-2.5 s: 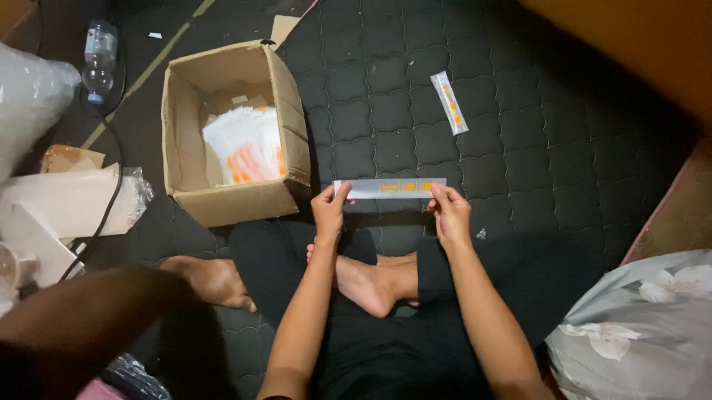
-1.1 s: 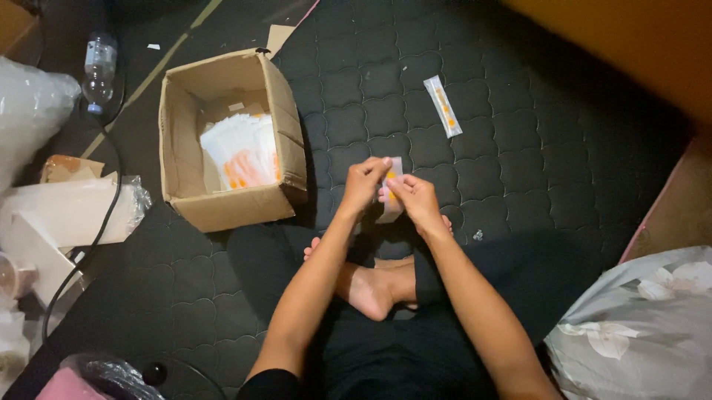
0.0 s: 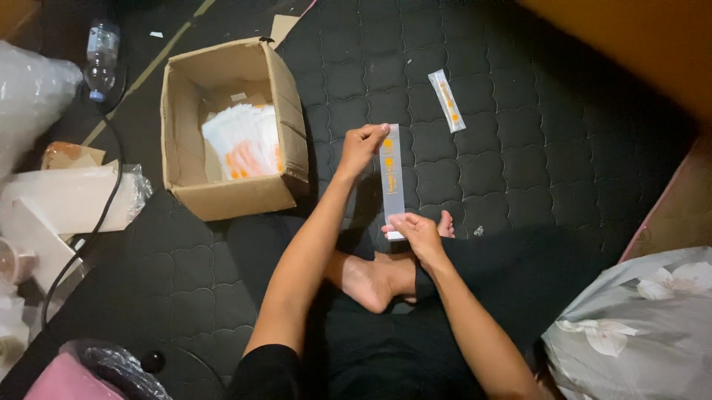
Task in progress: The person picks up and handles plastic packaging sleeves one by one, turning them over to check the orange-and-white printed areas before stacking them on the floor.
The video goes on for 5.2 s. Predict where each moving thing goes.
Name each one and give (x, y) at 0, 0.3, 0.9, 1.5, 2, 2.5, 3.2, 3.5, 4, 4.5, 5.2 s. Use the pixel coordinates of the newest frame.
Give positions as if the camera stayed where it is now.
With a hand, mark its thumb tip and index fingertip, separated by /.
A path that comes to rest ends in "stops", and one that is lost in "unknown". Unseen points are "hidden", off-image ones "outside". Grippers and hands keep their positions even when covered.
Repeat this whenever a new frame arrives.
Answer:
clear plastic sleeve with orange print: (392, 181) (392, 181) (405, 192) (429, 192) (415, 174) (414, 173) (394, 208) (395, 185) (385, 173) (378, 166) (384, 197)
left hand: (392, 128)/(389, 147) (374, 130)/(376, 135) (343, 173)/(344, 173) (375, 188)/(378, 183) (358, 174)/(358, 177) (356, 176)/(358, 177) (396, 181)/(394, 183) (391, 141)/(392, 147) (384, 128)/(384, 130) (377, 124)/(377, 124) (386, 185)/(385, 185)
right hand: (392, 221)/(389, 216) (401, 217)/(398, 219) (445, 202)/(444, 205) (387, 181)/(388, 185) (443, 170)/(443, 174) (444, 169)/(443, 167) (390, 192)/(390, 194) (389, 200)/(391, 203) (382, 207)/(383, 206) (373, 212)/(377, 211) (374, 214)/(381, 215)

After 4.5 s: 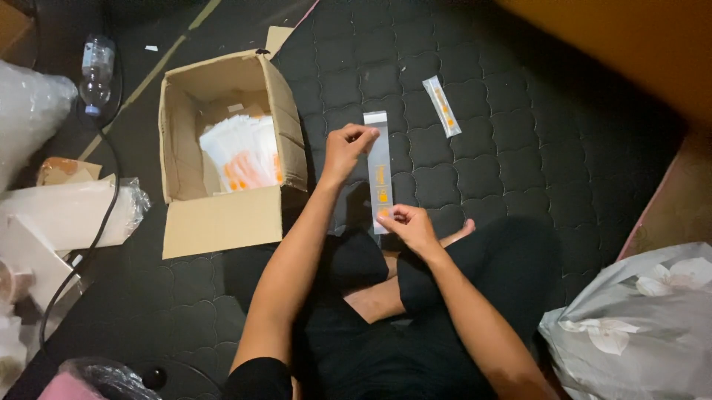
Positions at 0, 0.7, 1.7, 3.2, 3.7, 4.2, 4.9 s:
clear plastic sleeve with orange print: (380, 172) (387, 203) (394, 181) (379, 190) (394, 167) (429, 167) (418, 181)
left hand: (378, 131)/(378, 131) (387, 191)/(386, 191) (391, 151)/(390, 153) (373, 137)/(375, 143) (362, 157)/(370, 159) (375, 204)/(377, 194) (377, 187)/(378, 182)
right hand: (376, 218)/(380, 217) (379, 220)/(385, 222) (397, 187)/(386, 186) (382, 235)/(373, 236) (399, 196)/(400, 171) (470, 147)/(462, 147) (394, 181)/(395, 184)

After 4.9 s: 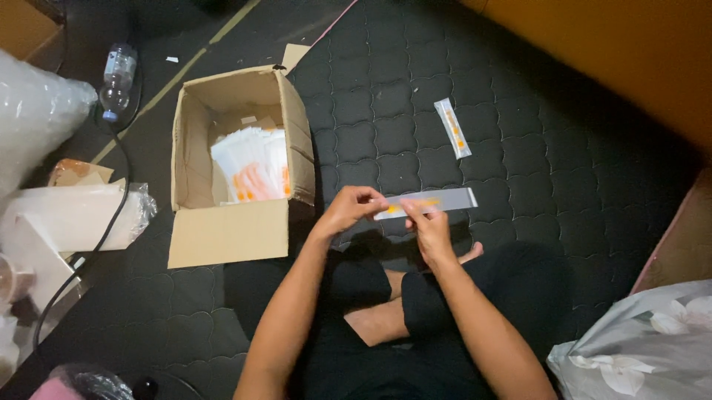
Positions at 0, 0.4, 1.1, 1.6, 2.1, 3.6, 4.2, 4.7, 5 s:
clear plastic sleeve with orange print: (426, 202) (411, 190) (412, 190) (412, 189) (415, 228) (391, 191) (392, 181) (398, 180) (398, 180)
small plastic packet with orange print: (453, 128) (453, 128) (453, 128) (453, 128) (453, 128) (453, 128) (449, 118) (450, 117) (437, 132)
left hand: (385, 207)/(385, 201) (360, 186)/(359, 181) (361, 185)/(360, 182) (360, 185)/(360, 183) (407, 210)/(407, 197) (388, 141)/(387, 148) (396, 141)/(394, 144) (412, 183)/(397, 160) (422, 193)/(402, 165)
right hand: (402, 201)/(403, 204) (445, 188)/(442, 187) (447, 188)/(444, 187) (447, 187)/(444, 188) (409, 204)/(405, 206) (393, 244)/(388, 244) (442, 162)/(454, 147) (456, 148)/(463, 142) (445, 162)/(452, 148)

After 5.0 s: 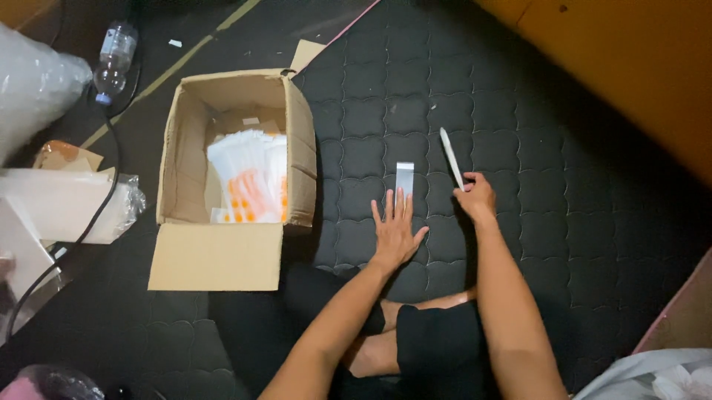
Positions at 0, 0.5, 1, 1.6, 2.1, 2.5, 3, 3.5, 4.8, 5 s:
small plastic packet with orange print: (452, 161) (410, 159) (403, 176) (394, 179) (392, 181) (395, 174) stops
left hand: (428, 228)/(410, 195) (427, 232)/(408, 198) (427, 233)/(407, 200) (426, 235)/(408, 201) (420, 235)/(409, 201) (424, 234)/(408, 201) (281, 115)/(281, 115) (260, 218)/(250, 179) (254, 169)/(256, 168) (251, 182)/(238, 184)
right hand: (456, 191)/(465, 177) (427, 180)/(429, 167) (428, 182)/(424, 171) (421, 194)/(414, 186) (405, 191)/(401, 184) (404, 182)/(404, 181) (470, 161)/(470, 156) (472, 202)/(450, 196) (235, 160)/(259, 150) (247, 163)/(268, 140)

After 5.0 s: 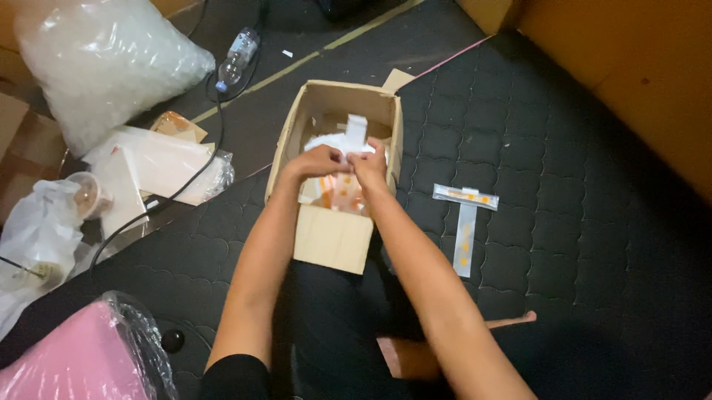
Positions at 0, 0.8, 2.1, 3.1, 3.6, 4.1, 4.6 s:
clear plastic sleeve with orange print: (350, 161) (481, 244) (477, 231) (496, 229) (517, 272) (499, 269) (479, 264)
left hand: (356, 170)/(340, 170) (478, 214)/(472, 211) (452, 212)/(448, 218) (461, 218)/(457, 214) (478, 297)/(480, 295) (517, 230)/(506, 239) (498, 204)/(491, 209)
right hand: (348, 156)/(367, 141) (468, 226)/(474, 229) (520, 247)/(518, 244) (534, 239)/(534, 240) (542, 240)/(540, 240) (506, 257)/(505, 262) (473, 295)/(474, 293)

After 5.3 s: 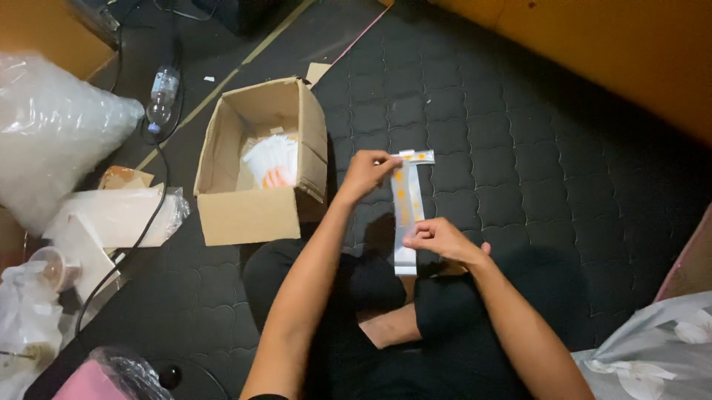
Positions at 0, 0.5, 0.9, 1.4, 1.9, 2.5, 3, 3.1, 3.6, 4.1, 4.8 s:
clear plastic sleeve with orange print: (404, 218) (407, 215) (410, 214) (405, 217) (406, 207) (406, 191) (428, 190) (431, 193) (427, 193) (423, 186) (424, 186)
open cardboard box: (260, 152) (263, 158) (270, 160) stops
left hand: (399, 161)/(399, 166) (364, 166)/(349, 145) (307, 220)/(305, 199) (390, 217)/(375, 200) (403, 185)/(403, 185) (384, 183)/(383, 185) (377, 193)/(384, 197) (384, 198)/(391, 201) (379, 198)/(384, 201) (374, 186)/(376, 185) (374, 186)/(375, 186)
right hand: (406, 242)/(407, 241) (408, 239)/(407, 237) (408, 234)/(408, 230) (403, 236)/(403, 232) (407, 237)/(406, 231) (433, 216)/(435, 210) (462, 185)/(467, 187) (437, 198)/(442, 197) (450, 192)/(452, 192) (461, 186)/(463, 185) (460, 186)/(463, 184)

